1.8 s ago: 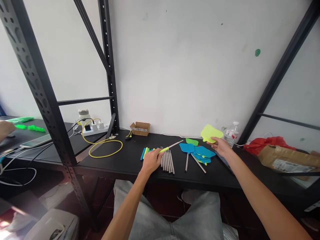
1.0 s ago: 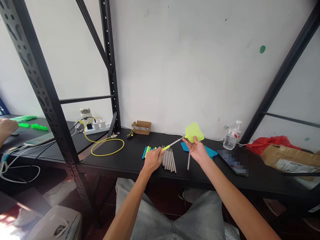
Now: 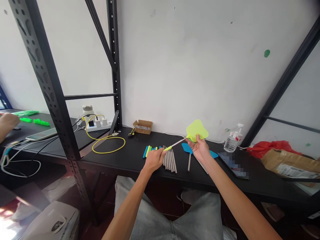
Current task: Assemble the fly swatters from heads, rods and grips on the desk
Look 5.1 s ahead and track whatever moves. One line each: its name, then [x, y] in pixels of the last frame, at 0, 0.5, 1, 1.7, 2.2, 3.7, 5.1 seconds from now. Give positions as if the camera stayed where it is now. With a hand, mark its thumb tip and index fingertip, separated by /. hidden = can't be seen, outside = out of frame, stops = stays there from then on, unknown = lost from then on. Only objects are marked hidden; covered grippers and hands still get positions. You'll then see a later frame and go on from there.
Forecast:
yellow-green swatter head: [197, 131] [197, 129] [194, 128] [190, 125] [160, 127] [157, 134] [157, 134]
metal rod with yellow-green grip: [171, 146] [172, 147] [170, 147] [170, 144] [177, 135] [174, 139] [174, 139]
left hand: [166, 151]/[162, 157] [166, 153]/[163, 158] [166, 152]/[163, 158] [166, 151]/[164, 153] [165, 151]/[165, 150] [164, 152]/[165, 152] [181, 166]/[179, 161]
right hand: [196, 135]/[196, 132] [195, 133]/[195, 132] [192, 133]/[191, 133] [168, 146]/[166, 145] [179, 135]/[178, 140] [181, 147]/[178, 145] [189, 157]/[188, 154]

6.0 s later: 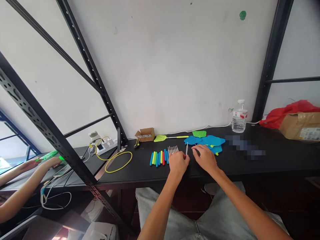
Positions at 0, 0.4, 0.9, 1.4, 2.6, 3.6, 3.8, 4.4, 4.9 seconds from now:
metal rod: [187, 150] [193, 150] [193, 149] [192, 143] [185, 144] [182, 144] [182, 144] [181, 146] [179, 147]
blue grip: [151, 159] [151, 159] [151, 156] [166, 145] [173, 151] [172, 150] [172, 150] [172, 151] [170, 153]
left hand: [186, 155]/[184, 159] [182, 155]/[181, 155] [152, 157]/[151, 160] [163, 150]/[163, 144] [174, 153]/[175, 149] stops
right hand: [194, 150]/[191, 150] [190, 150]/[188, 154] [191, 149]/[189, 150] [189, 140]/[187, 144] [186, 140]/[183, 145] [187, 139]/[185, 142] [185, 141]/[184, 143] [185, 142]/[186, 147] [183, 143]/[185, 148]

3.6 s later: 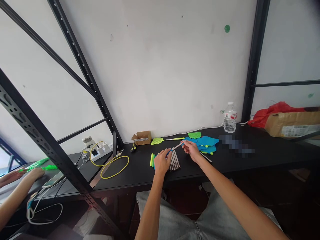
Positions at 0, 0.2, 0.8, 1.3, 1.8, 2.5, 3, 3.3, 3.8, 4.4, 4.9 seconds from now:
metal rod: [179, 145] [179, 145] [178, 146] [177, 148] [172, 145] stops
blue swatter head: [191, 141] [191, 141] [191, 141] [191, 141] [191, 141] [188, 142] [185, 136] [184, 136] [186, 136] [186, 135] [188, 134]
right hand: [184, 141]/[181, 143] [182, 142]/[181, 144] [181, 143]/[183, 148] [180, 144]/[182, 149] [184, 149]/[182, 143] [180, 150]/[182, 147] [185, 144]/[183, 135] [184, 145]/[182, 136] stops

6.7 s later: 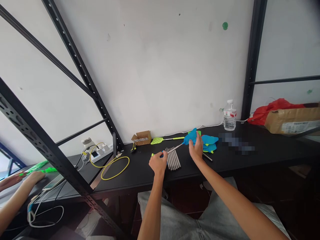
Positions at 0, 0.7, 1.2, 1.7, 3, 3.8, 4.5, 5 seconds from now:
metal rod: [174, 148] [174, 148] [173, 149] [173, 149] [174, 148] [163, 137] [162, 137] [168, 136]
blue grip: [162, 155] [162, 155] [161, 155] [161, 155] [163, 155] [159, 149] [172, 142] [178, 136]
blue swatter head: [190, 137] [190, 138] [188, 138] [187, 138] [188, 138] [169, 121] [151, 133] [157, 136]
left hand: [163, 152]/[165, 156] [162, 151]/[164, 158] [162, 151]/[163, 158] [161, 151]/[163, 157] [166, 151]/[166, 154] [161, 147]/[161, 146] [170, 139]/[169, 141] [177, 134]/[177, 137]
right hand: [191, 140]/[196, 131] [191, 139]/[195, 132] [190, 140]/[194, 133] [189, 140]/[193, 133] [189, 140]/[194, 133] [188, 142]/[190, 132] [188, 143]/[187, 136] [187, 144]/[184, 145]

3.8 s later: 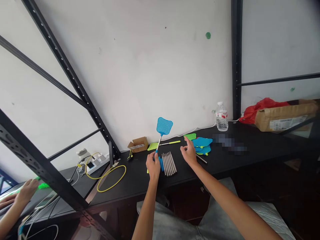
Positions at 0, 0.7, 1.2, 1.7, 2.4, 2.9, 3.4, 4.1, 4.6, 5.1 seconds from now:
metal rod: [159, 143] [158, 143] [164, 141] [167, 143] [168, 146] stops
blue grip: [155, 155] [168, 147] [175, 140] [179, 143] stops
blue swatter head: [164, 126] [147, 139] [153, 141] [156, 144] [156, 147] stops
yellow-green grip: [147, 170] [147, 170] [147, 170] [147, 170] [147, 170] [149, 165] [145, 163] [155, 153] stops
metal rod: [202, 159] [202, 159] [202, 159] [202, 159] [202, 159] [202, 159] [202, 159] [190, 152] [186, 157] [175, 155]
left hand: [156, 153]/[157, 152] [165, 145]/[165, 146] [172, 138]/[172, 141] [175, 139]/[172, 140] [149, 161]/[148, 163] [149, 165]/[147, 169] [146, 167]/[147, 169] [154, 157]/[154, 153] [153, 158]/[154, 156] [153, 158]/[154, 156]
right hand: [183, 147]/[184, 136] [183, 147]/[182, 140] [183, 148]/[180, 149] [182, 149]/[179, 150] [179, 152]/[177, 152] [180, 151]/[177, 152] [180, 149]/[177, 150] [195, 154]/[195, 156] [190, 159]/[192, 160] [175, 154]/[176, 157]

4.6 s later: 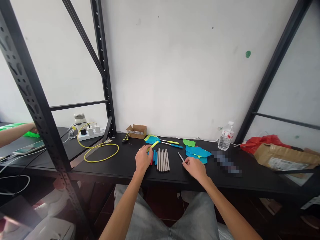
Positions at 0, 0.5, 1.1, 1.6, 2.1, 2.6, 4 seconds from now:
yellow-green grip: [154, 145] [153, 146] [156, 149] [156, 149] [156, 148] [156, 148] [162, 150]
metal rod: [182, 159] [171, 154] [179, 148] [180, 145] [176, 146] [175, 147] [174, 149]
left hand: [151, 148]/[152, 147] [151, 149]/[152, 147] [153, 150]/[154, 149] [152, 150]/[154, 149] [152, 149]/[153, 147] [152, 149]/[154, 148] [155, 149]/[157, 156]
right hand: [185, 163]/[186, 164] [171, 152]/[172, 156] [180, 146]/[180, 150] [181, 144]/[178, 144] [179, 145]/[175, 146] [178, 145]/[176, 146] [177, 146]/[173, 148]

